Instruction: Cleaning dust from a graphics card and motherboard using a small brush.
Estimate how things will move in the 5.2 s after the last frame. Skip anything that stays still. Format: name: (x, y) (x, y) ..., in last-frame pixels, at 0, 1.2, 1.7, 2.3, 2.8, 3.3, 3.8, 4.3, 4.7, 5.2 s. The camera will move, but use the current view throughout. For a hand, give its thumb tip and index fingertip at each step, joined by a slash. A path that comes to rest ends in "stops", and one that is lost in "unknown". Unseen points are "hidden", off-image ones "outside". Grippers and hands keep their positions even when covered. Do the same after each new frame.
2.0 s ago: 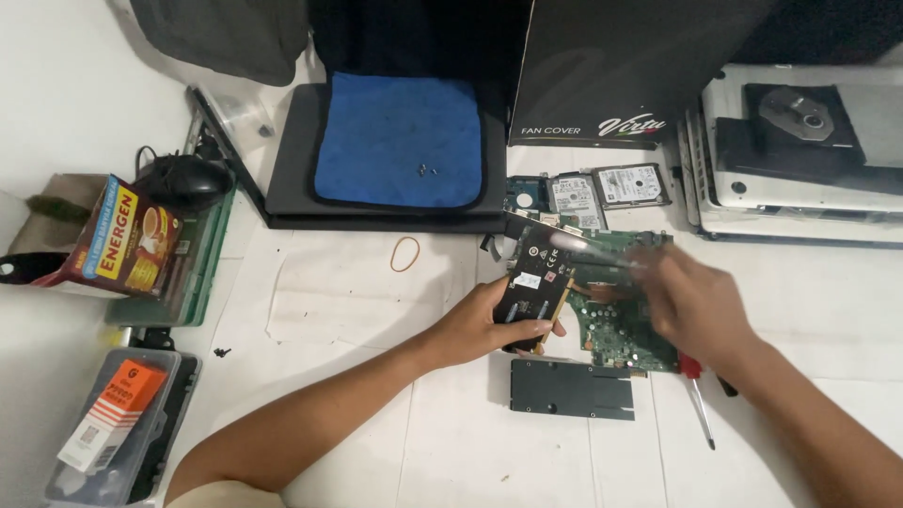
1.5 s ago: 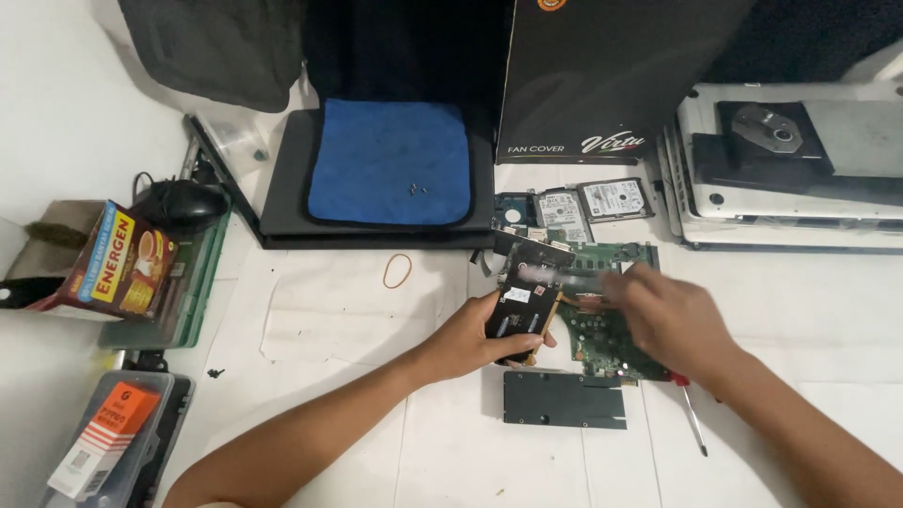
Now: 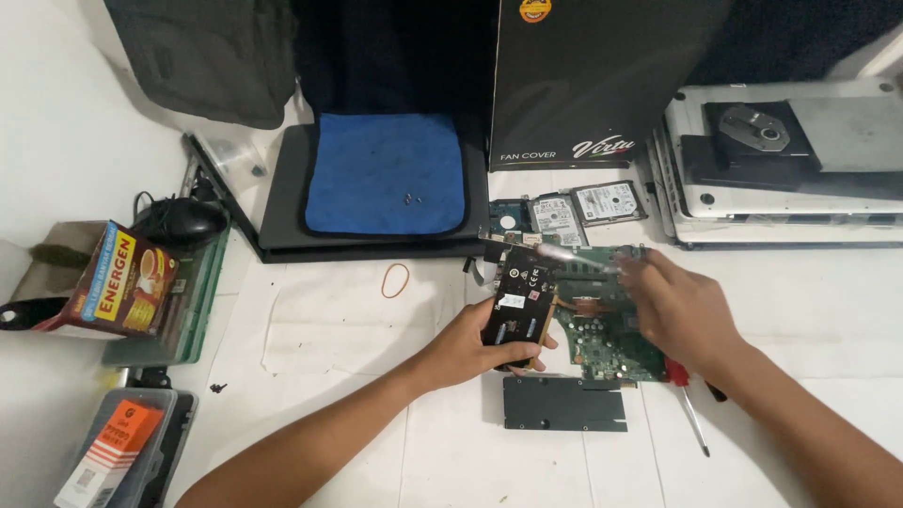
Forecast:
black graphics card: (519, 303) (507, 293) (510, 293) (514, 297) (517, 295) (520, 280) (539, 308) (545, 313) (538, 312) (528, 310)
clear toothbrush with red and white bristles: (590, 262) (563, 286) (572, 282) (577, 274) (543, 338) (639, 248) (651, 248) (618, 253) (618, 261) (604, 267)
left hand: (544, 354)/(537, 332) (460, 303)/(540, 293) (463, 290)/(537, 306) (482, 288)/(537, 325) (480, 290)/(537, 331) (522, 312)/(505, 342) (500, 321)/(549, 293) (510, 331)/(554, 298) (553, 359)/(565, 340) (550, 368)/(559, 351)
right hand: (635, 286)/(630, 286) (619, 311)/(589, 286) (608, 303)/(599, 304) (627, 296)/(615, 295) (587, 336)/(573, 338) (645, 289)/(639, 263) (616, 284)/(625, 288) (595, 310)/(603, 302) (588, 312)/(598, 309) (583, 317)/(594, 317)

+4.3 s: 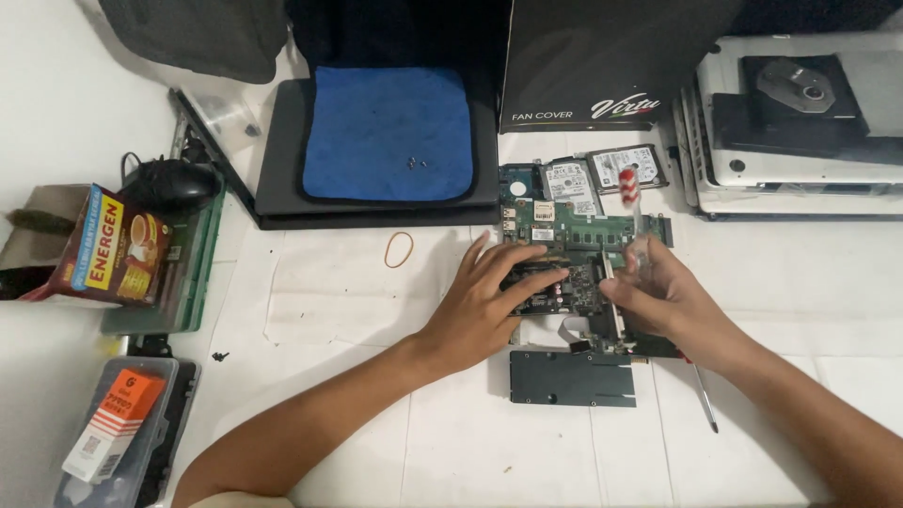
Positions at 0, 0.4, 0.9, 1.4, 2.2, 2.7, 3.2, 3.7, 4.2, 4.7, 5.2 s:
black graphics card: (555, 288) (548, 287) (537, 285) (512, 271) (500, 263) (502, 263) (504, 261) (506, 263) (505, 263) (501, 261) (497, 260)
clear toothbrush with red and white bristles: (636, 226) (636, 234) (620, 240) (603, 267) (587, 283) (580, 299) (582, 309) (598, 283) (597, 287) (581, 310) (592, 299)
left hand: (517, 306)/(565, 274) (563, 337)/(576, 318) (559, 347)/(569, 330) (547, 309)/(566, 293) (545, 316)/(533, 299) (550, 322)/(551, 293) (548, 313)/(553, 298) (547, 320)/(559, 306) (553, 324)/(557, 301) (541, 332)/(539, 278) (542, 334)/(527, 275)
right hand: (608, 286)/(616, 278) (600, 288)/(610, 284) (594, 292)/(606, 292) (597, 293)/(614, 287) (616, 279)/(641, 275) (601, 298)/(601, 287) (588, 309)/(606, 294) (611, 278)/(625, 267) (610, 278)/(622, 268) (594, 305)/(602, 295) (611, 288)/(617, 282)

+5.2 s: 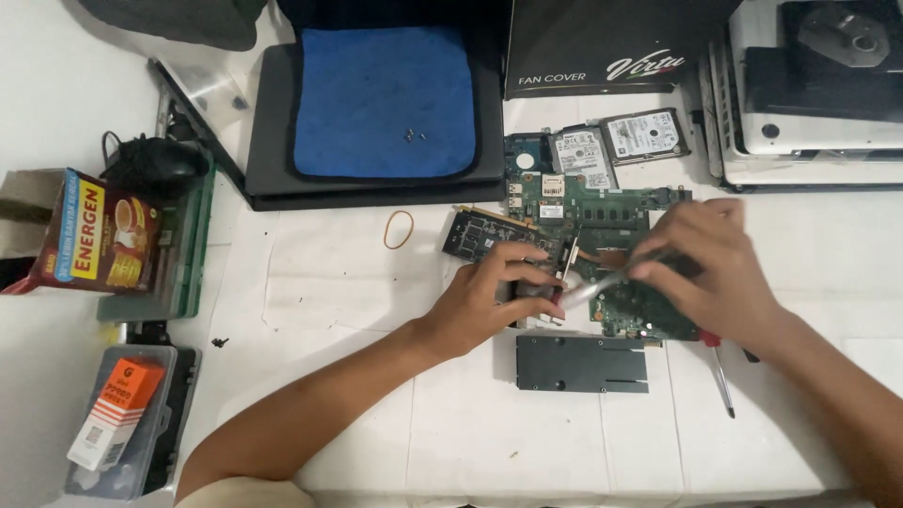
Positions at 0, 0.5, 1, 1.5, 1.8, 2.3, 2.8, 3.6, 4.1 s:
clear toothbrush with red and white bristles: (608, 282) (612, 272) (620, 246) (607, 273) (615, 261) (600, 301) (624, 254) (628, 243) (617, 255)
left hand: (555, 322)/(538, 259) (556, 324)/(548, 261) (557, 321)/(552, 266) stops
right hand: (630, 271)/(637, 264) (636, 263)/(647, 251) (638, 248)/(651, 233) (619, 272)/(630, 257) (627, 258)/(638, 246) (604, 297)/(613, 277) (646, 252)/(647, 240) (643, 241)/(658, 226) (632, 250)/(645, 238)

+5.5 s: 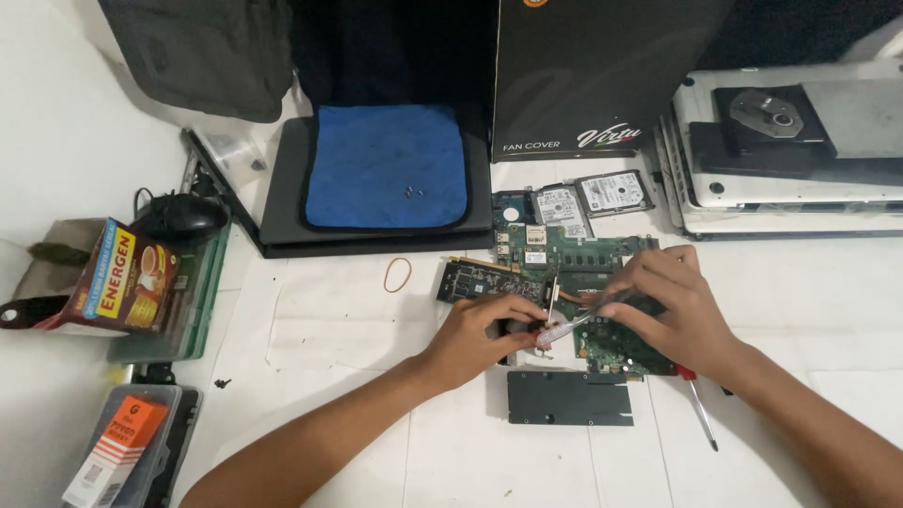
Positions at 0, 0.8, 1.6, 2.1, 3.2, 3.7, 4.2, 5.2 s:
clear toothbrush with red and white bristles: (586, 317) (594, 301) (583, 318) (584, 325) (590, 301) (581, 323) (580, 327) (575, 333)
left hand: (540, 344)/(545, 318) (536, 386)/(537, 338) (540, 357)/(527, 333) (539, 353)/(524, 330) (534, 351)/(525, 330) (536, 350)/(529, 330) (537, 354)/(536, 337) (535, 354)/(539, 335)
right hand: (591, 308)/(602, 293) (609, 288)/(621, 281) (591, 313)/(600, 302) (591, 324)/(603, 309) (603, 295)/(617, 281) (590, 319)/(600, 302) (586, 319)/(593, 305) (583, 325)/(593, 311)

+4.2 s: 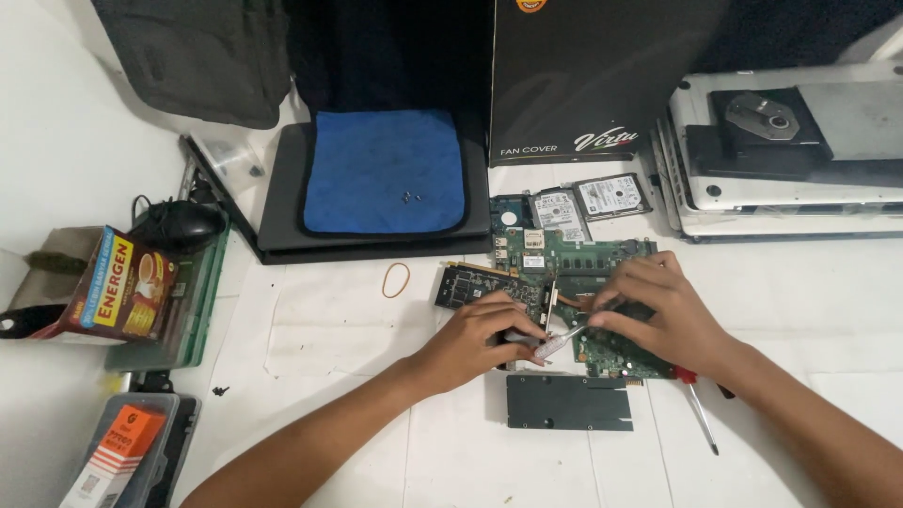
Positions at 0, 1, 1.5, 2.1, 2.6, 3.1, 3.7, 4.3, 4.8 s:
clear toothbrush with red and white bristles: (580, 329) (575, 335) (577, 330) (578, 329) (573, 345) (578, 329) (570, 348) (569, 352) (580, 321)
right hand: (586, 321)/(593, 307) (583, 327)/(592, 313) (585, 322)/(594, 309) (585, 322)/(596, 309) (579, 341)/(591, 321) (585, 325)/(598, 310) (576, 345)/(587, 324) (573, 347)/(584, 326) (590, 317)/(602, 302)

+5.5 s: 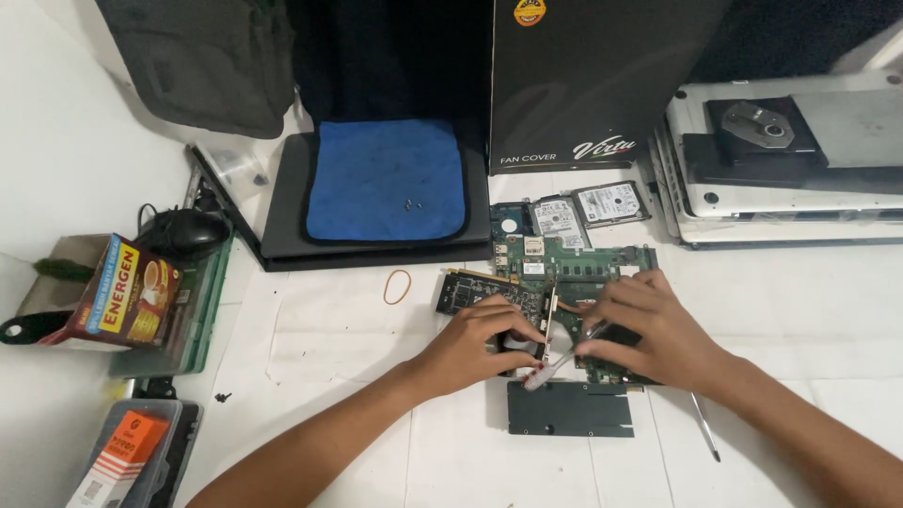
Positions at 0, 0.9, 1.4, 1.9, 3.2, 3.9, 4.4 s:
clear toothbrush with red and white bristles: (569, 356) (583, 321) (573, 340) (574, 339) (574, 337) (567, 356) (577, 326)
right hand: (572, 352)/(583, 330) (596, 318)/(606, 303) (582, 337)/(594, 320) (582, 334)/(593, 317) (581, 333)/(593, 319) (572, 351)/(585, 332) (587, 325)/(599, 309)

